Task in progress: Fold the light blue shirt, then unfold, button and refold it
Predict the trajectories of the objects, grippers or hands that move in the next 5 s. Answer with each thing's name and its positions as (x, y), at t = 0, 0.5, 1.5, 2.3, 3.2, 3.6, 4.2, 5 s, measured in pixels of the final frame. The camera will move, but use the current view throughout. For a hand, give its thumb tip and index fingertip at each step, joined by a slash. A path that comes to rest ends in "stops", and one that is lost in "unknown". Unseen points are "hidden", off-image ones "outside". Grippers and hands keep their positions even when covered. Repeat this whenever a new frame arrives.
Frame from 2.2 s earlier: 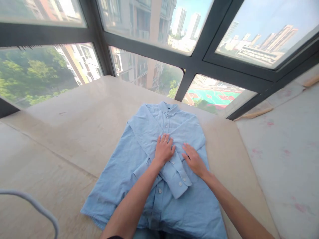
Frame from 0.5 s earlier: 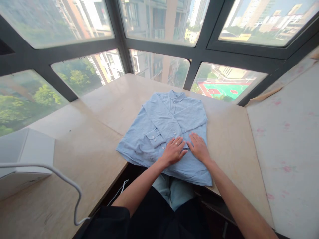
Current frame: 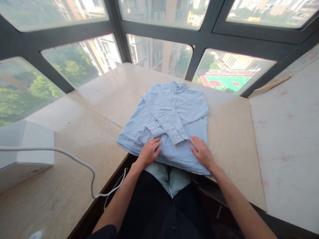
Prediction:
light blue shirt: (168, 123) (168, 123) (170, 124) (168, 123) (173, 130) (174, 133) (174, 130) (172, 131)
left hand: (161, 148)/(163, 143) (136, 146)/(135, 136) (130, 150)/(135, 146) (130, 144)/(132, 145) (124, 151)/(130, 153) (116, 151)/(126, 151) (131, 144)/(140, 145) (139, 153)/(147, 156)
right hand: (191, 146)/(188, 139) (191, 173)/(186, 157) (207, 167)/(199, 162) (198, 158)/(196, 152) (226, 170)/(217, 167) (236, 167)/(226, 165) (208, 151)/(201, 152) (200, 159)/(193, 148)

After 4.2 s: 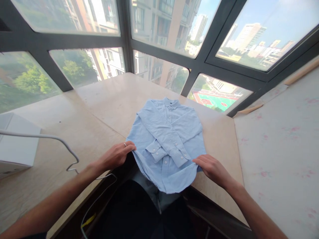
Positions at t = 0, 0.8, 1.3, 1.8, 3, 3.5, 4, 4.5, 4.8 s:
light blue shirt: (168, 139) (167, 140) (168, 139) (168, 137) (168, 136) (166, 143) (169, 144) (169, 133) (168, 130)
left hand: (126, 149)/(136, 151) (133, 160)/(140, 163) (145, 154)/(148, 158) (146, 165)/(156, 148) unknown
right hand: (199, 163)/(193, 163) (192, 169)/(185, 158) (196, 160)/(184, 161) (195, 155)/(185, 151) (193, 154)/(183, 152) (199, 163)/(187, 163) (204, 153)/(196, 157) (196, 123)/(194, 125) (190, 114)/(188, 116)

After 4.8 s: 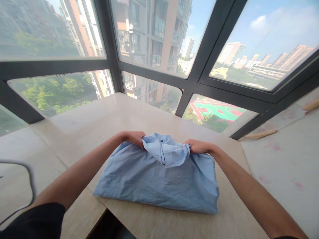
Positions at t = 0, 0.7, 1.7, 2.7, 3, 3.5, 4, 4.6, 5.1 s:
light blue shirt: (160, 175) (159, 170) (159, 165) (159, 163) (159, 163) (159, 163) (158, 167) (157, 166) (158, 171)
left hand: (145, 149)/(144, 148) (149, 137)/(149, 137) (131, 138)/(127, 136) (113, 165)/(109, 164) (110, 170)/(110, 167) (107, 172)/(105, 172) (103, 177)/(101, 175) (115, 163)/(113, 166) (106, 171)/(104, 171)
right hand: (189, 153)/(187, 155) (183, 143)/(183, 142) (199, 149)/(201, 145) (208, 186)/(210, 182) (209, 190)/(209, 189) (211, 199)/(214, 200) (213, 206)/(214, 205) (206, 189)/(210, 193) (214, 205)/(214, 205)

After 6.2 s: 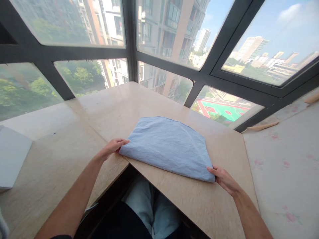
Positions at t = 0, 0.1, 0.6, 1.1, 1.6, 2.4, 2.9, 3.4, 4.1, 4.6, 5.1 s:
left hand: (129, 142)/(126, 145) (131, 144)/(124, 148) (125, 144)/(119, 148) (130, 152)/(130, 146) (151, 143)/(150, 135) (150, 138)/(145, 130) (148, 137)/(144, 129) (146, 133)/(144, 127) (144, 129)/(144, 125) stops
right hand: (207, 167)/(203, 169) (206, 169)/(203, 172) (207, 173)/(213, 180) (207, 171)/(213, 180) (198, 158)/(198, 154) (189, 158)/(195, 151) (196, 167)/(201, 157) (201, 179)/(201, 171) (202, 184)/(199, 181) (202, 179)/(197, 176) (206, 170)/(203, 167)

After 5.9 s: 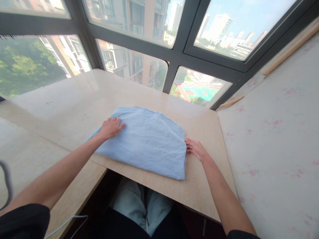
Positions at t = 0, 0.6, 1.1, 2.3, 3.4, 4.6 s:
light blue shirt: (145, 141) (147, 142) (145, 140) (149, 149) (152, 149) (149, 150)
left hand: (125, 123)/(120, 122) (125, 119)/(121, 114) (136, 120)/(133, 112) (173, 145)/(170, 134) (144, 141)/(140, 130) (143, 115)/(143, 114)
right hand: (184, 139)/(182, 143) (183, 131)/(185, 131) (183, 155)/(183, 155) (197, 169)/(195, 166) (175, 148)/(182, 140) (165, 120)/(165, 115)

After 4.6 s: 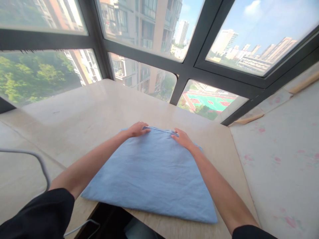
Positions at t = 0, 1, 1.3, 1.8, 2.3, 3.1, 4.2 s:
left hand: (150, 130)/(149, 127) (155, 130)/(160, 129) (157, 128)/(160, 126) (162, 136)/(162, 128) (160, 136)/(160, 129) (157, 134)/(157, 127) (121, 131)/(118, 127)
right hand: (172, 135)/(173, 129) (172, 133)/(171, 127) (172, 133)/(169, 129) (163, 136)/(163, 129) (163, 137)/(164, 130) (164, 136)/(170, 130) (165, 137)/(170, 130)

